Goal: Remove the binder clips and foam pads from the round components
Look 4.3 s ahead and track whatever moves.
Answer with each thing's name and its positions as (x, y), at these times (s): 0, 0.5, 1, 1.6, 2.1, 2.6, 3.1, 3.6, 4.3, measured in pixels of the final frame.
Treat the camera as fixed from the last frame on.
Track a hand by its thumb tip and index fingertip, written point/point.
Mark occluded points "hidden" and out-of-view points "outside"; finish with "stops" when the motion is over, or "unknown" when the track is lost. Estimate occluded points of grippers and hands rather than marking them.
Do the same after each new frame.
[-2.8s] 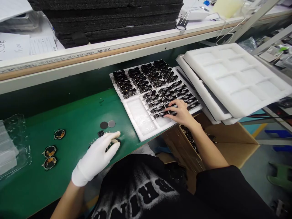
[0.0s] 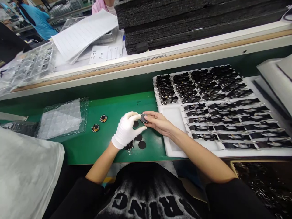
round black and gold component: (144, 118) (146, 116) (142, 123) (142, 126) (146, 115) (147, 116) (147, 119) (141, 118) (131, 113)
gray round foam pad: (144, 117) (146, 115) (142, 122) (139, 124) (145, 114) (147, 115) (146, 117) (140, 117) (130, 112)
black binder clip: hidden hidden (140, 117) (138, 123) (131, 115) (125, 113) (126, 113) stops
left hand: (145, 126)/(140, 116) (138, 129)/(128, 132) (133, 115)/(132, 123) (138, 129)/(127, 132) (130, 118)/(126, 127) (121, 94)/(120, 102) (123, 94)/(123, 99) (120, 95)/(120, 98) (120, 96)/(120, 99)
right hand: (143, 117)/(142, 114) (145, 115)/(146, 112) (142, 123)/(140, 120) (140, 129)/(138, 127) (145, 115)/(145, 111) (145, 125)/(141, 111) (145, 122)/(141, 112) (138, 124)/(139, 115) (130, 118)/(130, 111)

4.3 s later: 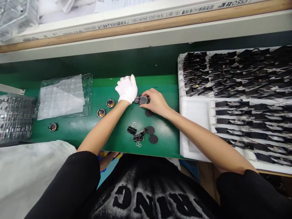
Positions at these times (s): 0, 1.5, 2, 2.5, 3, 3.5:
round black and gold component: (144, 100) (140, 101) (140, 100) (143, 100) (149, 97) (149, 98)
gray round foam pad: (144, 100) (141, 100) (140, 98) (143, 99) (149, 96) (149, 97)
black binder clip: (138, 100) (137, 101) (136, 100) (139, 100) (145, 98) (145, 98)
black binder clip: (132, 130) (149, 95) (152, 95) (153, 96) stops
left hand: (131, 77)/(130, 80) (135, 94)/(130, 104) (131, 93)/(129, 102) (134, 92)/(133, 102) (142, 91)/(139, 101) (143, 91)/(139, 102)
right hand: (141, 106)/(142, 98) (152, 90)/(154, 97) (152, 69)/(152, 69) (155, 73)/(155, 71) stops

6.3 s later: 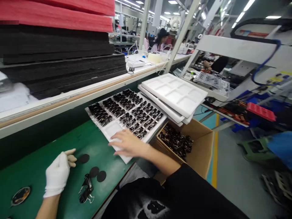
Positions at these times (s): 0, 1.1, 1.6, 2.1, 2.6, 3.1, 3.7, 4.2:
round black and gold component: (21, 196) outside (66, 169) (71, 158) (72, 157) (69, 158) (75, 158) (80, 151)
black round foam pad: (94, 172) hidden hidden hidden hidden (77, 155) (79, 154) (83, 147)
left hand: (62, 153)/(73, 153) (38, 207)/(19, 212) (79, 162)/(71, 157) (85, 157)/(74, 149) (83, 154)/(76, 156) (66, 152)/(74, 148) (82, 154)/(80, 146) (80, 165)/(73, 176)
right hand: (116, 157)/(111, 147) (93, 176)/(88, 169) (100, 167)/(91, 155) (108, 181)/(103, 178) (92, 182)/(97, 178) (77, 151)/(79, 152) (79, 154)/(80, 155) (80, 147)/(84, 147)

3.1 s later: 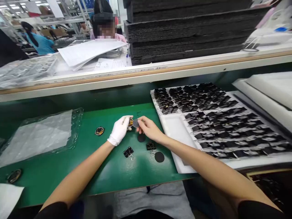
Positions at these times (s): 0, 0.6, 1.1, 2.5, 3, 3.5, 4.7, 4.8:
round black and gold component: (130, 122) (135, 124) (142, 121) (143, 120) (142, 117) (146, 116) (154, 118) (149, 122)
black round foam pad: (136, 123) (136, 124) (142, 120) (144, 119) (145, 117) (150, 116) (156, 118) (151, 121)
black binder clip: (128, 152) (128, 152) (128, 152) (132, 118) (134, 114) (140, 114) (144, 112) (140, 116)
left hand: (129, 116)/(133, 117) (138, 125)/(137, 118) (136, 134)/(127, 138) (130, 116)/(129, 126) unknown
right hand: (137, 121)/(137, 123) (137, 123)/(137, 125) (140, 118)/(142, 120) (139, 124)/(138, 119) (138, 120)/(140, 116) (143, 113)/(142, 118) (149, 115)/(148, 116) (146, 121)/(144, 119)

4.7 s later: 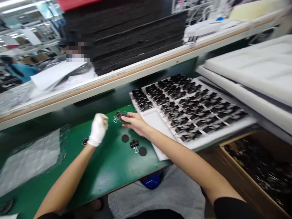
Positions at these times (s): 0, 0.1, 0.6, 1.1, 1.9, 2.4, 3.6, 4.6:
round black and gold component: (124, 119) (121, 123) (118, 133) (122, 127) (124, 123) (129, 119) (124, 134) (126, 125)
black round foam pad: (125, 118) (121, 123) (118, 133) (122, 127) (124, 122) (129, 118) (124, 134) (125, 124)
black binder clip: (118, 115) (115, 120) (115, 130) (120, 134) (120, 124) (127, 121) (129, 133) (130, 125)
black binder clip: (134, 144) (134, 144) (134, 144) (134, 144) (134, 144) (124, 141) (121, 135) (112, 132)
left hand: (101, 119)/(110, 126) (104, 123)/(111, 133) (115, 134)/(112, 143) (119, 141)/(113, 149) (127, 145)/(120, 148) (125, 132)/(119, 139) (119, 140)/(110, 144) (109, 108)/(109, 114)
right hand: (118, 118)/(121, 118) (116, 123)/(119, 122) (113, 135)/(114, 132) (119, 129)/(121, 125) (120, 121)/(124, 121) (124, 115)/(125, 115) (120, 140)/(119, 137) (123, 132)/(123, 123)

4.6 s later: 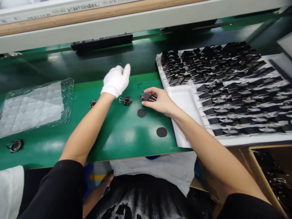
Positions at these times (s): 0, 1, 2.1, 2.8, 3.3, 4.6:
round black and gold component: (146, 97) (133, 101) (138, 103) (170, 85) (178, 87) (179, 90)
black round foam pad: (146, 96) (133, 100) (138, 102) (162, 92) (178, 86) (179, 89)
black binder clip: (152, 97) (139, 100) (145, 103) (169, 93) (185, 86) (186, 89)
black binder clip: (127, 101) (128, 101) (132, 103) (157, 93) (173, 86) (173, 91)
left hand: (128, 66)/(125, 77) (129, 75)/(126, 83) (130, 93)/(131, 103) (178, 88)/(164, 88) (178, 90)/(171, 81) (167, 144)/(170, 142)
right hand: (141, 104)/(143, 93) (132, 108)/(130, 99) (138, 110)/(141, 107) (193, 139)/(190, 131) (188, 140)/(184, 132) unknown

